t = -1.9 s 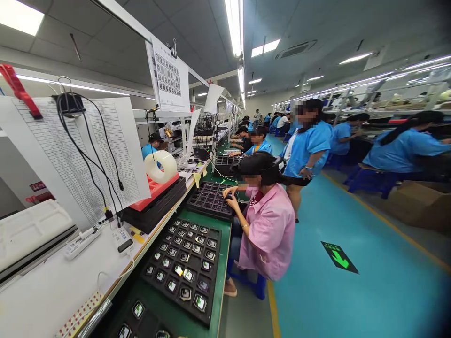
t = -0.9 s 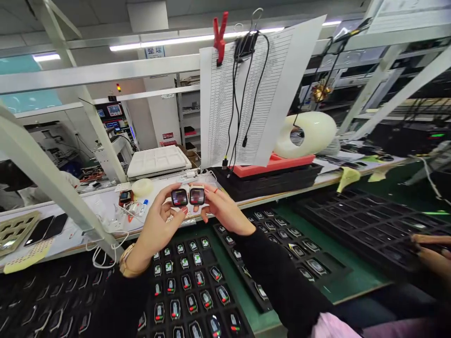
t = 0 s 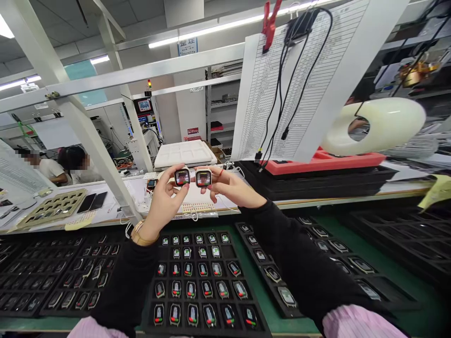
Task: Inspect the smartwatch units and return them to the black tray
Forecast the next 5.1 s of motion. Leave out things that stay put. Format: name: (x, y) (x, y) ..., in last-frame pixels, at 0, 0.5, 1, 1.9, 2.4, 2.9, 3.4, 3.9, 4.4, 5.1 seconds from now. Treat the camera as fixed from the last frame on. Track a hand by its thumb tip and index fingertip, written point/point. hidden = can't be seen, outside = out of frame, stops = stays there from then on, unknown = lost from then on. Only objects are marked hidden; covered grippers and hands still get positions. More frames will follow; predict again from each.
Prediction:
smartwatch unit: (183, 177) (185, 178) (200, 198) (249, 259) (244, 246) (240, 233) (236, 219) (222, 217) (222, 219) (174, 246)
smartwatch unit: (204, 177) (202, 180) (217, 197) (278, 274) (315, 304) (301, 268) (258, 218) (242, 213) (241, 212) (232, 243)
left hand: (190, 186)/(184, 166) (192, 185)/(187, 168) (206, 205)/(202, 190) (254, 254)/(247, 245) unknown
right hand: (206, 188)/(194, 169) (201, 188)/(192, 172) (219, 201)/(209, 189) (274, 273)/(265, 261) (299, 302)/(302, 289) (293, 275)/(289, 258) (258, 226)/(250, 208) (243, 218)/(235, 204) (240, 217)/(234, 206) (227, 250)/(229, 238)

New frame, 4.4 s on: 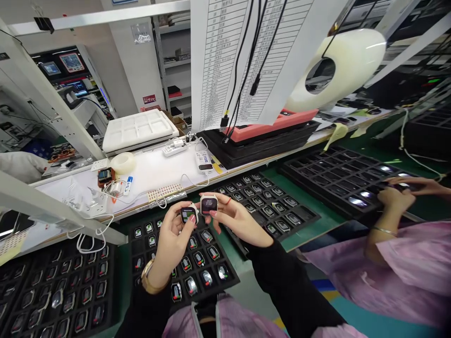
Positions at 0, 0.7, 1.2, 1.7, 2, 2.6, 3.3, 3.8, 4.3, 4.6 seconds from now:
smartwatch unit: (189, 215) (145, 245) (143, 242) (140, 248) stops
smartwatch unit: (209, 205) (202, 221) stops
smartwatch unit: (192, 227) (192, 227) (192, 227) (192, 227) (192, 227) (188, 228) (176, 239) (170, 256) stops
left hand: (194, 217)/(190, 205) (150, 247)/(143, 237) (146, 244)/(143, 235) (140, 251)/(138, 240) (139, 251)/(140, 241) (174, 238)/(177, 231) (177, 243)/(176, 234) (168, 260)/(167, 246) (172, 266)/(169, 248) (177, 259)/(170, 246)
right hand: (208, 212)/(200, 196) (198, 228)/(199, 215) (204, 227)/(202, 220) (197, 224)/(195, 224) (194, 227)/(193, 225) (189, 226)/(188, 226) (181, 239)/(181, 243) (176, 253)/(176, 251) (172, 253)/(172, 252) (187, 244)/(183, 237)

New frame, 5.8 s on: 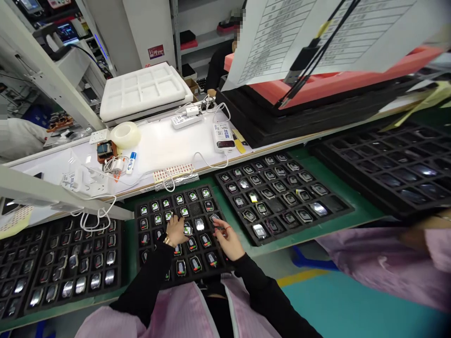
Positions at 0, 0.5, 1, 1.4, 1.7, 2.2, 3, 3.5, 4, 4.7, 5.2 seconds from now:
smartwatch unit: (187, 228) (188, 233) (183, 237) (185, 237) (185, 237) (185, 237) hidden hidden hidden hidden hidden
smartwatch unit: (184, 211) (184, 211) (184, 211) (184, 211) (185, 210) (189, 215) (181, 239) (184, 244) (182, 253) (180, 254) (175, 255)
left hand: (188, 241)/(185, 220) (190, 236)/(188, 227) (180, 244)/(186, 232) (184, 217)/(186, 208) (185, 215)/(186, 209) (190, 221)/(190, 210) (183, 248)/(181, 230) (186, 255)/(178, 236) (176, 267)/(180, 242) (185, 267)/(171, 241) (165, 269)/(175, 248)
right hand: (216, 230)/(214, 221) (215, 230)/(213, 222) (212, 233)/(210, 225) (221, 239)/(218, 231) (226, 243)/(222, 235) (212, 237)/(210, 231) (188, 238)/(180, 236) (186, 245)/(183, 237) (187, 257)/(191, 247) (186, 259)/(174, 252) (178, 263)/(180, 260)

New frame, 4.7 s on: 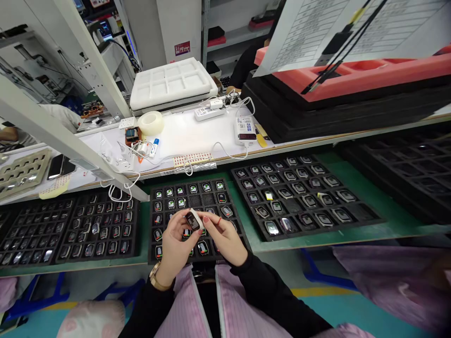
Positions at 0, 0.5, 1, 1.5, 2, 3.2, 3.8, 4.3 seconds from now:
smartwatch unit: hidden hidden hidden (195, 224) (194, 225) (214, 223) (211, 224) (211, 226)
smartwatch unit: (195, 221) (190, 220) (190, 226) (166, 232) (171, 242) (194, 226) (193, 230) (193, 230)
left hand: (199, 229)/(188, 210) (183, 226)/(191, 215) (192, 235)/(187, 214) (174, 240)/(163, 222) (179, 249)/(171, 232) (200, 230)/(195, 217) (192, 231)/(193, 218) (192, 233)/(193, 219)
right hand: (203, 218)/(191, 215) (196, 220)/(195, 223) (195, 223)/(192, 223) (193, 222)/(194, 210) (194, 232)/(191, 220) (215, 219)/(209, 216) (209, 226)/(202, 214) (213, 220)/(200, 217)

